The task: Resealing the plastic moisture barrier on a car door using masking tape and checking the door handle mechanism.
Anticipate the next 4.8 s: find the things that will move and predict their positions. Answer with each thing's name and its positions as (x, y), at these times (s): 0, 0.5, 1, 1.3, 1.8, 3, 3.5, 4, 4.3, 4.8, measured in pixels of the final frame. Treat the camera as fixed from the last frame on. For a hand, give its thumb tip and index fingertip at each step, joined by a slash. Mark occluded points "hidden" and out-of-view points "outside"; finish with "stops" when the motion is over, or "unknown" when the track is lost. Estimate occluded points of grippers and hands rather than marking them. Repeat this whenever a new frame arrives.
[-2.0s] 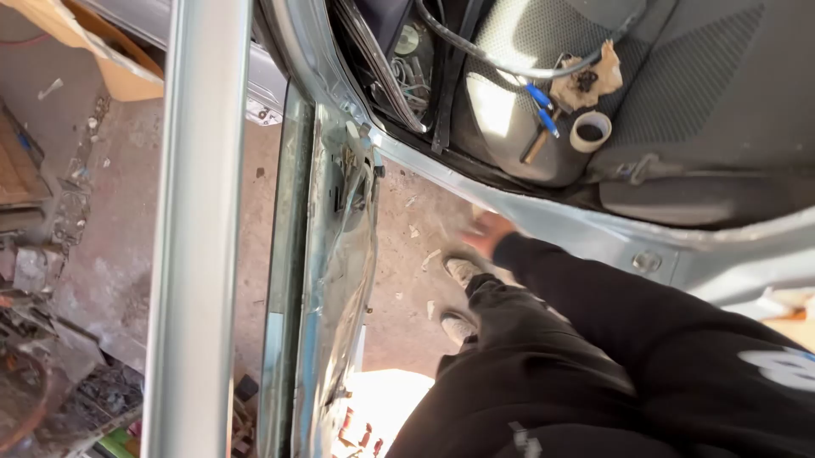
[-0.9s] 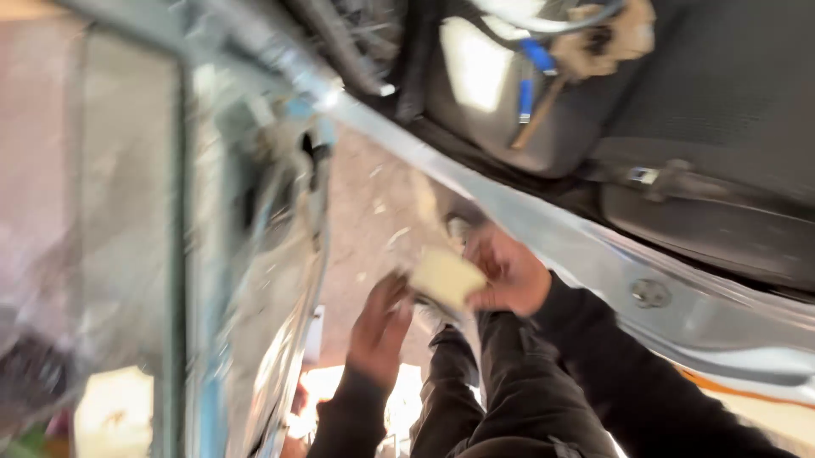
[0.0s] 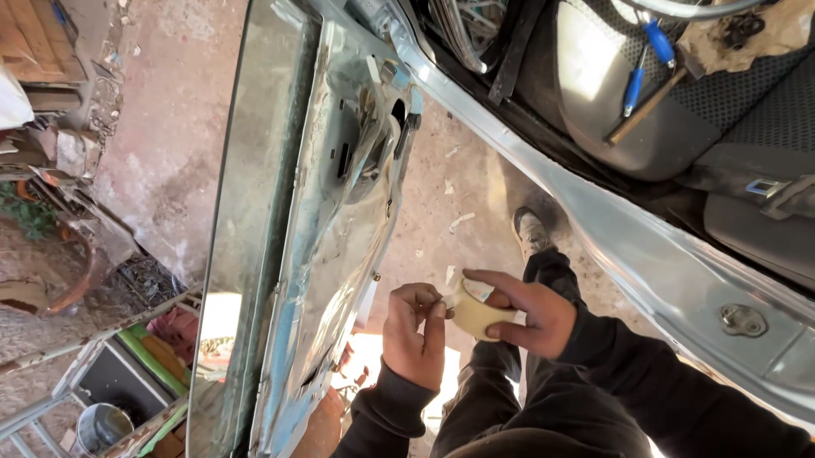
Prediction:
roll of masking tape: (481, 309) (459, 326) (485, 366) (632, 149) hidden hidden hidden hidden hidden hidden
small scrap of masking tape: (451, 276) (443, 283) (396, 300) hidden hidden (398, 373) (355, 357) (363, 331) (365, 299) (352, 293)
clear plastic moisture barrier sheet: (337, 254) (337, 254) (337, 254) (337, 254) (337, 254) (389, 287) (387, 289) (382, 278) (381, 261) (376, 257)
left hand: (440, 315)/(432, 299) (433, 320)/(416, 290) (400, 310)/(384, 298) (380, 332)/(365, 315) (358, 356)/(345, 365) (401, 375)/(391, 374) (371, 375)/(347, 391) (372, 357)/(344, 388) (353, 358)/(343, 372) (335, 362)/(345, 358)
right hand: (494, 341)/(466, 273) (480, 355)/(451, 286) (497, 360)/(456, 308) (622, 160)/(639, 139) (594, 85)/(612, 68) (325, 338)/(335, 333) (366, 349)/(358, 340) (374, 324)/(368, 325) (366, 294)/(378, 298) (328, 287)/(351, 298)

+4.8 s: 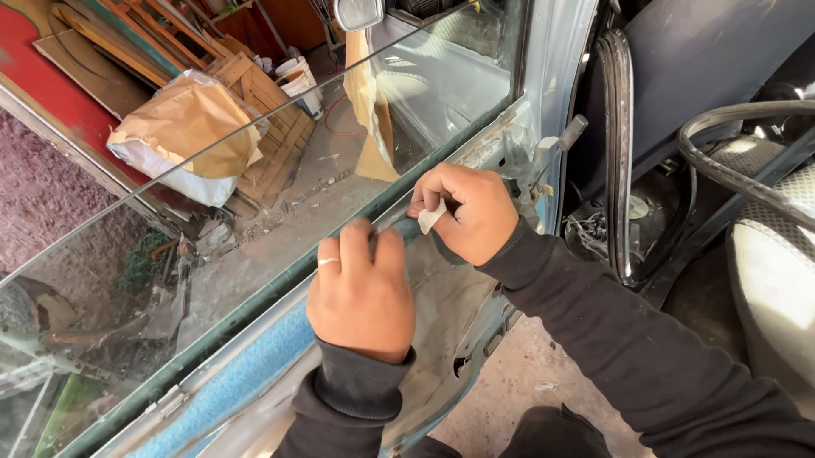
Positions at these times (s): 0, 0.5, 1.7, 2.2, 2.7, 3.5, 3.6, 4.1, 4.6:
roll of masking tape: hidden hidden outside outside outside (597, 331) (603, 329) (602, 350) (533, 377)
clear plastic moisture barrier sheet: (430, 318) (450, 310) hidden (360, 261) (464, 290) (467, 300) (470, 293) (388, 346) (388, 346)
left hand: (376, 239)/(386, 248) (410, 264)/(388, 219) unknown
right hand: (416, 198)/(430, 212) (420, 217)/(424, 207) (551, 355)/(555, 344) outside outside (652, 330)/(639, 292) (654, 332)/(644, 298) (665, 331)/(658, 309) (607, 347)/(604, 325)

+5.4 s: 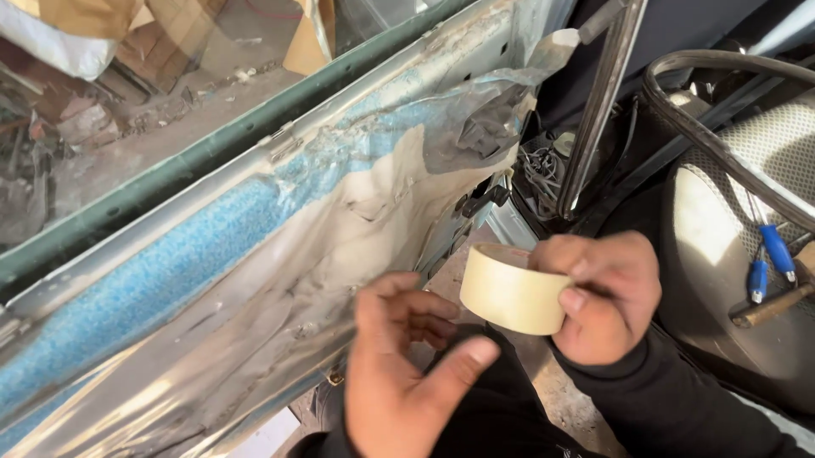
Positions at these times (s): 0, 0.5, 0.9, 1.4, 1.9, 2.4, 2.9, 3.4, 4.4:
roll of masking tape: (516, 290) (513, 322) (506, 325) (505, 325) (507, 321) (502, 325) (496, 282) (479, 326) (469, 284)
left hand: (482, 346)/(415, 282) (501, 371)/(422, 274) (483, 373)/(427, 278) (482, 378)/(429, 283) (486, 363)/(401, 275) (448, 348)/(428, 310) (449, 356)/(420, 310) (423, 304)/(382, 263) (401, 322)/(342, 334)
right hand: (562, 301)/(570, 282) (568, 369)/(607, 371) (555, 376)/(590, 378) (546, 382)/(578, 388) (541, 370)/(574, 380) (539, 369)/(550, 369) (510, 307)/(515, 281) (480, 374)/(502, 317) (463, 320)/(481, 277)

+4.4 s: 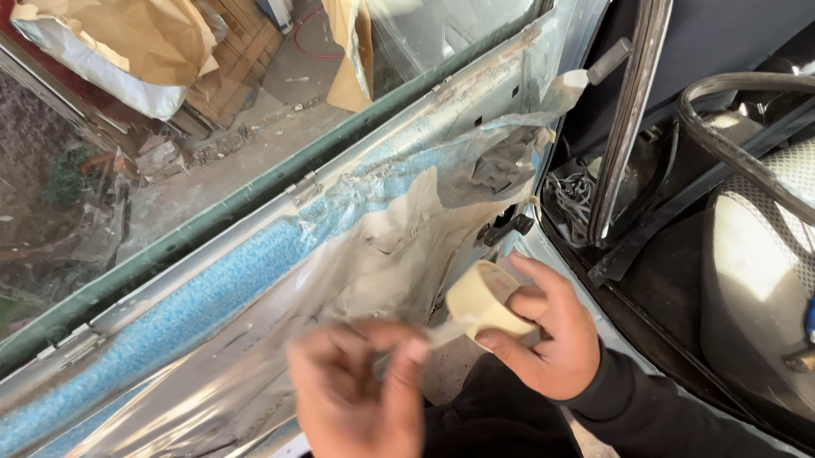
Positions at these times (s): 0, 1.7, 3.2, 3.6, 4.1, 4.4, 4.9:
roll of masking tape: (492, 304) outside (803, 302) stops
strip of masking tape: (443, 333) hidden (678, 161) (549, 21) outside outside outside
clear plastic moisture barrier sheet: (357, 280) (357, 280) (445, 248) (449, 250) (451, 253) (461, 252) (383, 239)
right hand: (485, 340)/(505, 297) (776, 233)/(814, 209) (654, 181)/(720, 143) (537, 118)/(601, 14) (526, 88)/outside (526, 89)/outside (520, 93)/outside

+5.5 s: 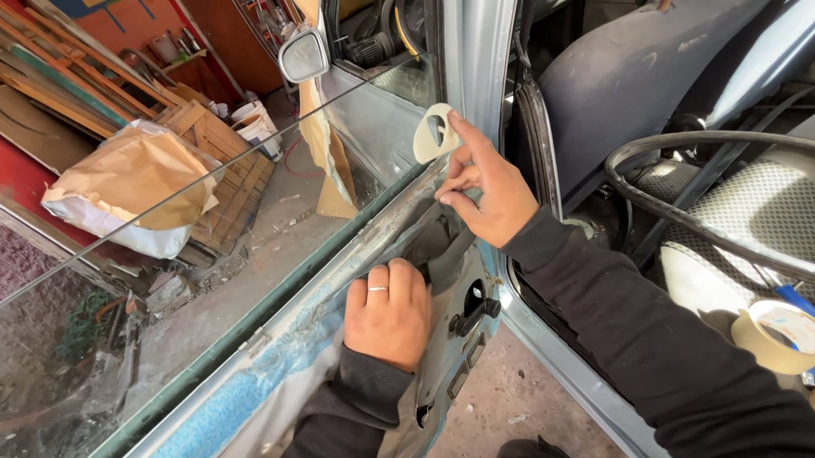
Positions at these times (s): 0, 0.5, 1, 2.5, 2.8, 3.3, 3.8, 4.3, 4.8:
strip of masking tape: (436, 132) (437, 128) (443, 134) (412, 211) (402, 223) (400, 276) (390, 273) (392, 265) (381, 268)
clear plastic moisture barrier sheet: (337, 350) (341, 350) (344, 348) (351, 382) (323, 412) stops
left hand: (425, 276)/(409, 263) (417, 263)/(413, 257) (414, 263)/(412, 249) (415, 311)/(401, 269) (372, 353)/(354, 297) (380, 333)/(357, 284) (386, 338)/(363, 290) (380, 353)/(382, 319) (376, 336)/(370, 295)
right hand: (446, 194)/(458, 115) (447, 188)/(460, 112) (443, 195)/(462, 117) (452, 253)/(421, 191) (432, 239)/(405, 197) (434, 283)/(407, 253) (412, 267)/(393, 254) (404, 254)/(388, 245) (406, 248)/(396, 250)

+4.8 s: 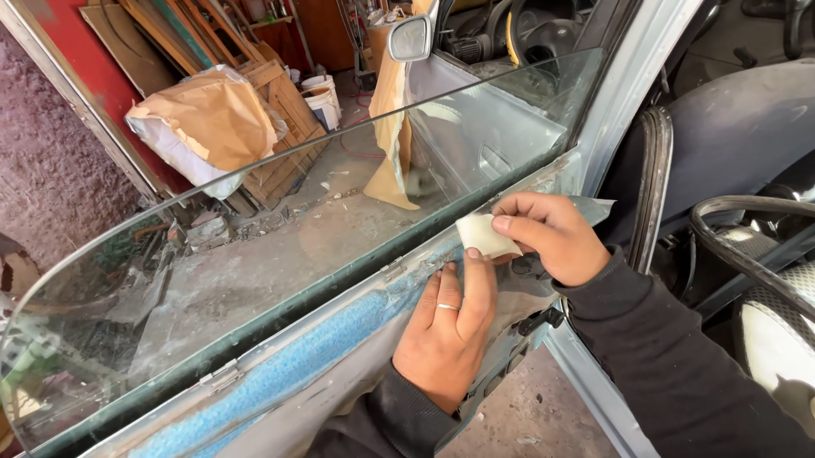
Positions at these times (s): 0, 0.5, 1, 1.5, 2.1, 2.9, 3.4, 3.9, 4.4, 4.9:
strip of masking tape: (485, 235) (480, 228) (481, 232) (484, 232) (488, 232) (468, 240) (468, 242) (466, 235) stops
clear plastic moisture barrier sheet: (376, 356) (375, 357) (374, 356) (374, 355) (377, 356) (356, 367) (357, 377) (362, 361) (366, 352) (365, 350)
left hand: (473, 294)/(484, 253) (470, 292)/(468, 254) (464, 286)/(479, 255) (467, 283)/(483, 257) (467, 266)/(467, 255) (444, 282)/(451, 262) (449, 292)/(458, 257) (456, 287)/(463, 264) (457, 281)/(458, 246) (455, 278)/(451, 244)
right hand: (505, 224)/(492, 226) (498, 271)/(483, 225) (500, 230)/(498, 228) (489, 245)/(507, 236) (479, 230)/(509, 244) (483, 227)/(521, 250) (481, 226)/(517, 250) (474, 226)/(512, 248) (471, 225)/(509, 245) (478, 221)/(512, 245)

